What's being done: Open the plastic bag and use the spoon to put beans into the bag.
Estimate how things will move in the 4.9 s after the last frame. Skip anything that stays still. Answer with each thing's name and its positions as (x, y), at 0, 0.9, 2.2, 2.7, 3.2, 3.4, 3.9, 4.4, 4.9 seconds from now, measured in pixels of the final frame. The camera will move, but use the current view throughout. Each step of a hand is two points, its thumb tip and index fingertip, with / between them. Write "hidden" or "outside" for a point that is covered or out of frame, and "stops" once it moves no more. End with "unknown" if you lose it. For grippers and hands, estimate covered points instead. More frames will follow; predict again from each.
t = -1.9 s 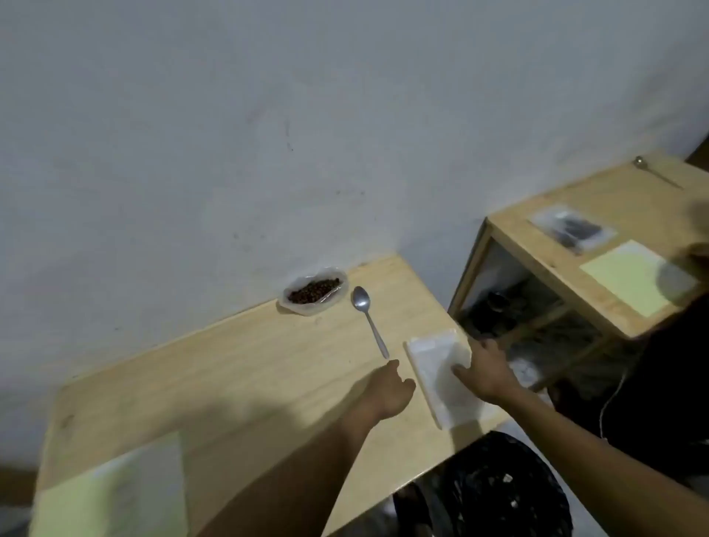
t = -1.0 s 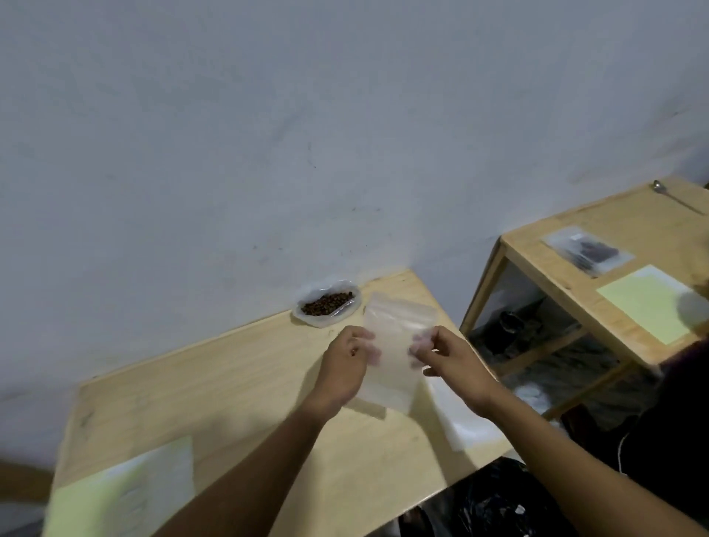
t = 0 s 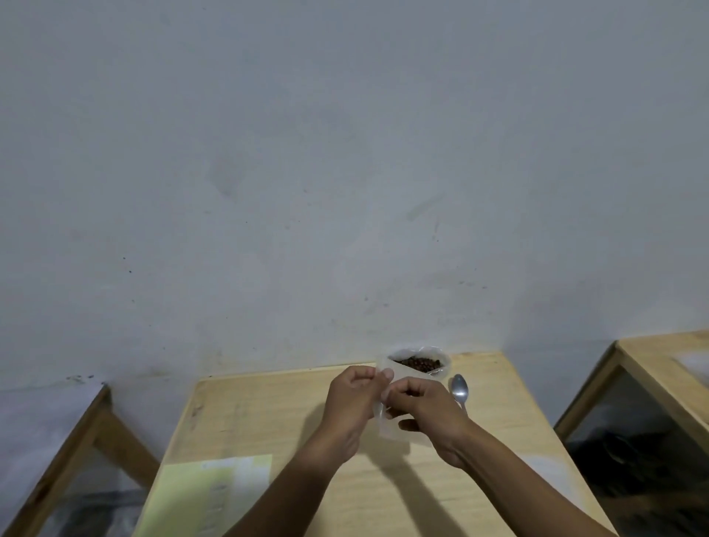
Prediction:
clear plastic zip bag: (397, 406) (400, 393) (338, 409) (344, 402) (348, 390) (351, 386) (356, 386) (358, 396) (368, 392)
metal spoon: (462, 404) hidden (451, 407) (460, 405) (464, 402) (478, 373) (440, 353) (434, 364) (436, 359)
left hand: (389, 373)/(381, 378) (379, 397)/(369, 361) (340, 418)/(327, 387) (355, 404)/(328, 382) (358, 389)/(336, 370) (361, 385)/(341, 366) (366, 383)/(342, 364) (366, 400)/(343, 377) (370, 409)/(355, 383)
right hand: (384, 395)/(383, 401) (422, 383)/(427, 392) (443, 428)/(442, 439) (465, 423)/(472, 430) (487, 408)/(485, 409) (484, 346)/(484, 350) (452, 346)/(444, 344) (459, 363)/(452, 360) (464, 355)/(459, 353)

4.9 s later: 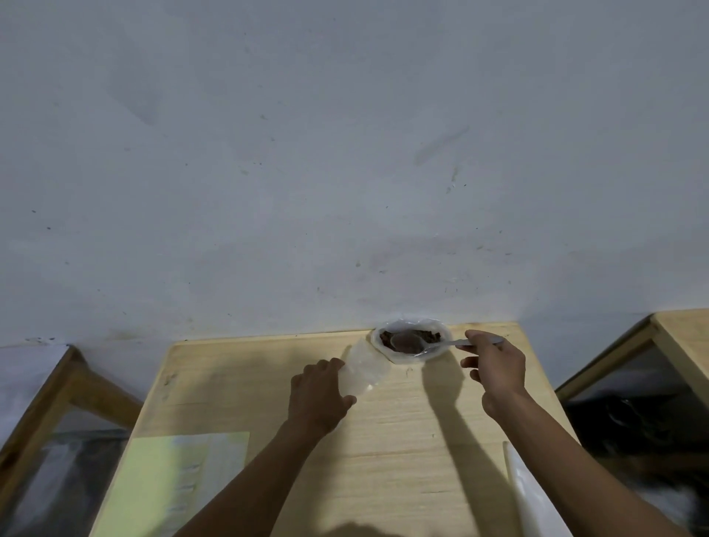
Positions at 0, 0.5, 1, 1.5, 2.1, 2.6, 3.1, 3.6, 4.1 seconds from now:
clear plastic zip bag: (357, 372) (353, 358) (352, 355) (344, 356) (344, 356) (347, 355) (327, 346) (329, 343) (326, 349)
metal spoon: (439, 343) (408, 346) (396, 342) (440, 327) (429, 346) (414, 329) (376, 326) (391, 317) (412, 388)
left hand: (357, 393)/(342, 361) (347, 377)/(338, 346) (347, 375)/(338, 344) (340, 379)/(327, 348) (341, 379)/(328, 349) (343, 376)/(330, 346) (322, 368)/(311, 341) (324, 368)/(312, 339) (325, 374)/(305, 346)
right hand: (474, 339)/(467, 336) (435, 344)/(428, 340) (418, 342)/(408, 335) (461, 326)/(453, 322) (452, 343)/(445, 344) (445, 328)/(437, 325) (401, 324)/(392, 323) (424, 313)/(414, 311) (439, 372)/(434, 375)

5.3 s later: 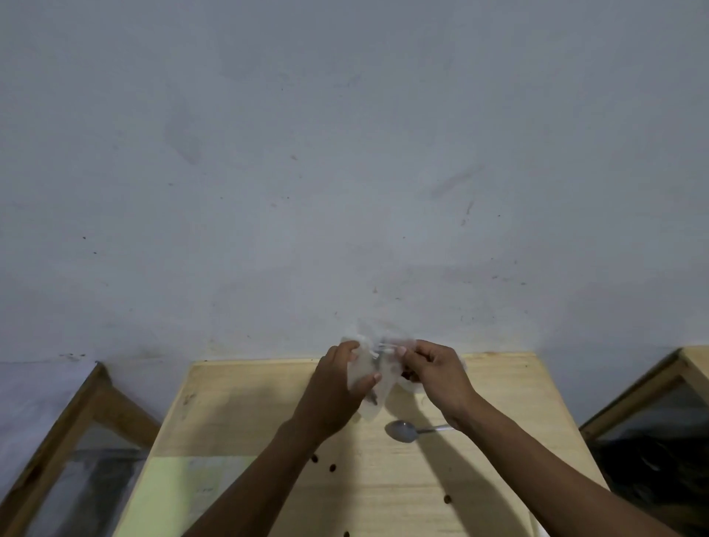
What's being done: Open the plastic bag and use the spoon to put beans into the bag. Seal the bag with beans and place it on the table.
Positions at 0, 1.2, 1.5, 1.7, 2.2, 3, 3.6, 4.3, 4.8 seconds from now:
clear plastic zip bag: (374, 373) (384, 374) (377, 366) (368, 362) (356, 352) (323, 444) (307, 530) (326, 511) (326, 511)
clear plastic zip bag: (547, 501) (547, 501) (547, 501) (547, 501) (547, 501) (547, 501) (547, 501) (547, 501) outside
left hand: (378, 374)/(359, 342) (367, 331)/(371, 341) (358, 324)/(363, 335) (355, 321)/(357, 328) (329, 312)/(329, 321) (313, 452)/(298, 418) outside/(276, 499) (483, 490)/(481, 475) outside
right hand: (399, 348)/(393, 359) (385, 335)/(386, 337) (375, 331)/(379, 336) (371, 330)/(375, 329) (385, 326)/(393, 332) (360, 439)/(360, 402) (346, 531)/(350, 480) (560, 501)/(565, 477) outside

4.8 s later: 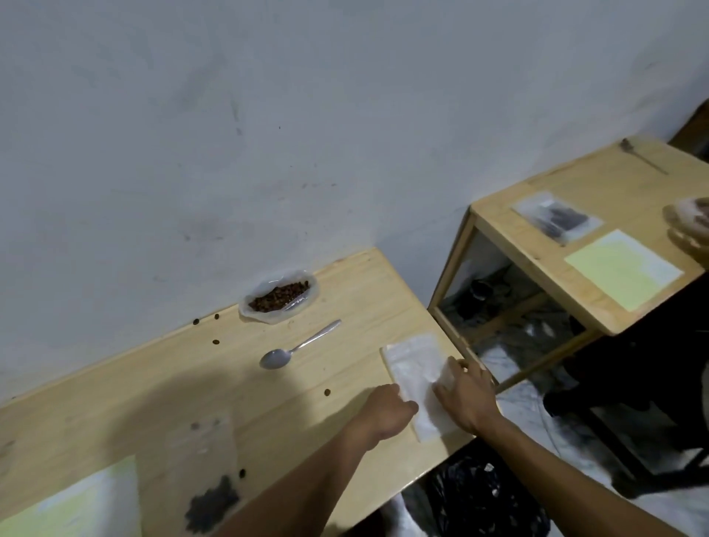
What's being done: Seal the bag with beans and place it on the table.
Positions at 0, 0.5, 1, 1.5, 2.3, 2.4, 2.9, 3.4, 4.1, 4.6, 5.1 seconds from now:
clear plastic zip bag: (424, 385) (389, 361) (263, 339) (164, 337) (162, 340) (164, 340) (176, 340) (185, 333) (185, 318) (183, 323) (154, 349)
left hand: (416, 401)/(398, 387) (383, 372)/(376, 359) (262, 332)/(268, 326) (216, 302)/(210, 318) (205, 298)/(215, 314) (206, 300)/(217, 314) (213, 317)/(210, 330) (226, 333)/(202, 296) (256, 330)/(227, 295) (230, 343)/(203, 311) (207, 366)/(177, 342)
right hand: (434, 381)/(451, 359) (411, 344)/(421, 344) (320, 289)/(312, 301) (227, 298)/(222, 314) (210, 310)/(197, 310) (213, 310)/(198, 311) (231, 324)/(235, 339) (246, 305)/(258, 313) (261, 270)/(265, 279) (267, 293)/(270, 311) (305, 338)/(309, 342)

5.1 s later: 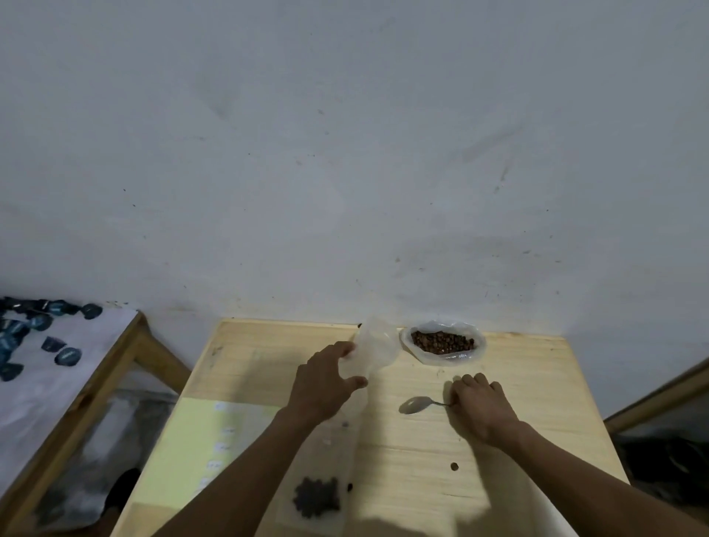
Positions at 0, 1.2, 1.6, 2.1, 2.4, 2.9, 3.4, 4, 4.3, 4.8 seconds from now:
clear plastic zip bag: (367, 353) (371, 359) (376, 363) (389, 356) (385, 351) (378, 348) (371, 350) (371, 355) (381, 354) (380, 348)
metal spoon: (440, 403) (445, 347) (460, 342) (456, 353) (440, 346) (434, 333) (467, 337) (460, 347) (466, 338) (441, 340)
left hand: (368, 375)/(353, 341) (372, 380)/(356, 347) (375, 383)/(362, 349) (384, 379)/(376, 340) (378, 372)/(371, 333) (371, 370)/(363, 331) (364, 373)/(355, 335) (364, 377)/(354, 339) (373, 376)/(365, 337) (372, 371)/(365, 334)
right hand: (454, 397)/(455, 403) (461, 351)/(458, 353) (491, 352)/(483, 347) (493, 358)/(478, 353) (471, 351)/(458, 344) (469, 339)/(456, 333) (488, 338)/(478, 333) (484, 356)/(473, 350) (503, 349)/(489, 342) (471, 348)/(458, 339)

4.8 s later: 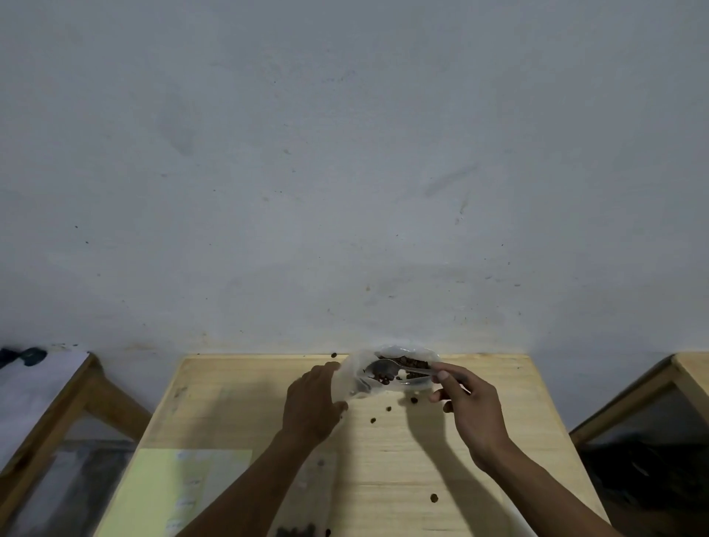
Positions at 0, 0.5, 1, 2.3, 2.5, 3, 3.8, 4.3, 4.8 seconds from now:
clear plastic zip bag: (354, 379) (342, 377) (344, 378) (377, 380) (382, 387) (383, 388) (376, 391) (356, 379) (342, 389)
metal spoon: (413, 370) (426, 378) (411, 426) (414, 434) stops
left hand: (347, 403)/(338, 365) (333, 403)/(322, 364) (337, 404)/(322, 365) (351, 387)/(349, 371) (357, 370)/(358, 363) (362, 361)/(364, 368) (359, 359)/(359, 368) (323, 354)/(324, 366) (299, 355)/(301, 365)
right hand: (443, 375)/(430, 367) (460, 376)/(448, 375) (445, 425)/(439, 425) (414, 365)/(415, 376) (408, 368)/(414, 379) (381, 364)/(382, 362) (372, 363)/(372, 364) (398, 362)/(398, 372) (374, 386)/(368, 373)

